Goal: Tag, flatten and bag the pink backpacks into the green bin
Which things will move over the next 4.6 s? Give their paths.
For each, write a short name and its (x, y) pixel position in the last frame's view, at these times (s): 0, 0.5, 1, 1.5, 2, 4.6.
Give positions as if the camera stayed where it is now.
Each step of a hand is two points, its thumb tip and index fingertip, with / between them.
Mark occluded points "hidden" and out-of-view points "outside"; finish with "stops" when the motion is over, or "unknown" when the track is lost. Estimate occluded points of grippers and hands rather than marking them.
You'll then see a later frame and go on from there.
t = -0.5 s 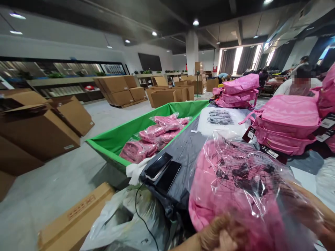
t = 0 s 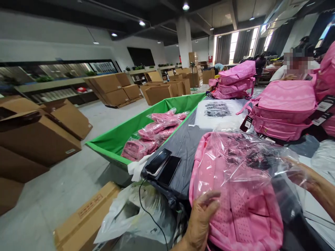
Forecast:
pink backpack: (236, 192) (236, 192) (236, 192) (236, 192) (236, 192) (233, 147)
clear plastic bag with black print: (249, 160) (246, 161) (247, 160) (239, 146) (234, 139) (233, 156)
left hand: (219, 203)/(217, 194) (238, 182)/(231, 190) (213, 190)/(216, 175) unknown

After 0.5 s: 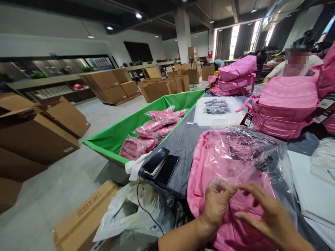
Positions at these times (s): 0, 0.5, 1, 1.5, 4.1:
pink backpack: (233, 188) (233, 188) (233, 188) (233, 188) (232, 147)
clear plastic bag with black print: (246, 164) (247, 163) (238, 147) (234, 138) (232, 157)
left hand: (237, 185)/(230, 192) (211, 192)/(214, 177) unknown
right hand: (246, 202)/(246, 186) (237, 182)/(236, 177) unknown

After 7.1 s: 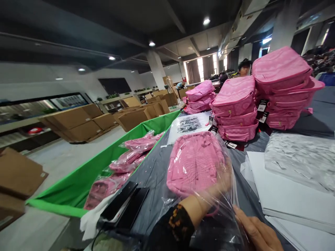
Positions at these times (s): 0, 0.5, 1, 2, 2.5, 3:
clear plastic bag with black print: (199, 174) (205, 183) (198, 187) (198, 185) (201, 187) (198, 183)
right hand: (237, 223)/(235, 208) (279, 240)/(280, 230) (277, 239)/(289, 243) unknown

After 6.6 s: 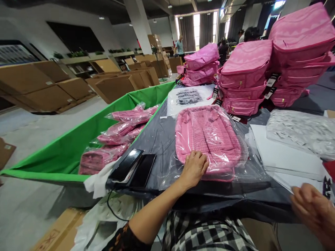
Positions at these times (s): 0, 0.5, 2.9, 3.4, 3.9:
left hand: (208, 162)/(206, 163) (209, 161)/(207, 163) (185, 163)/(184, 165) stops

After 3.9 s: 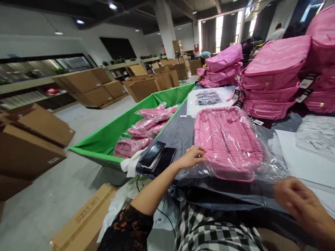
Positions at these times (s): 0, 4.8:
right hand: (279, 182)/(277, 195) (176, 160)/(178, 161)

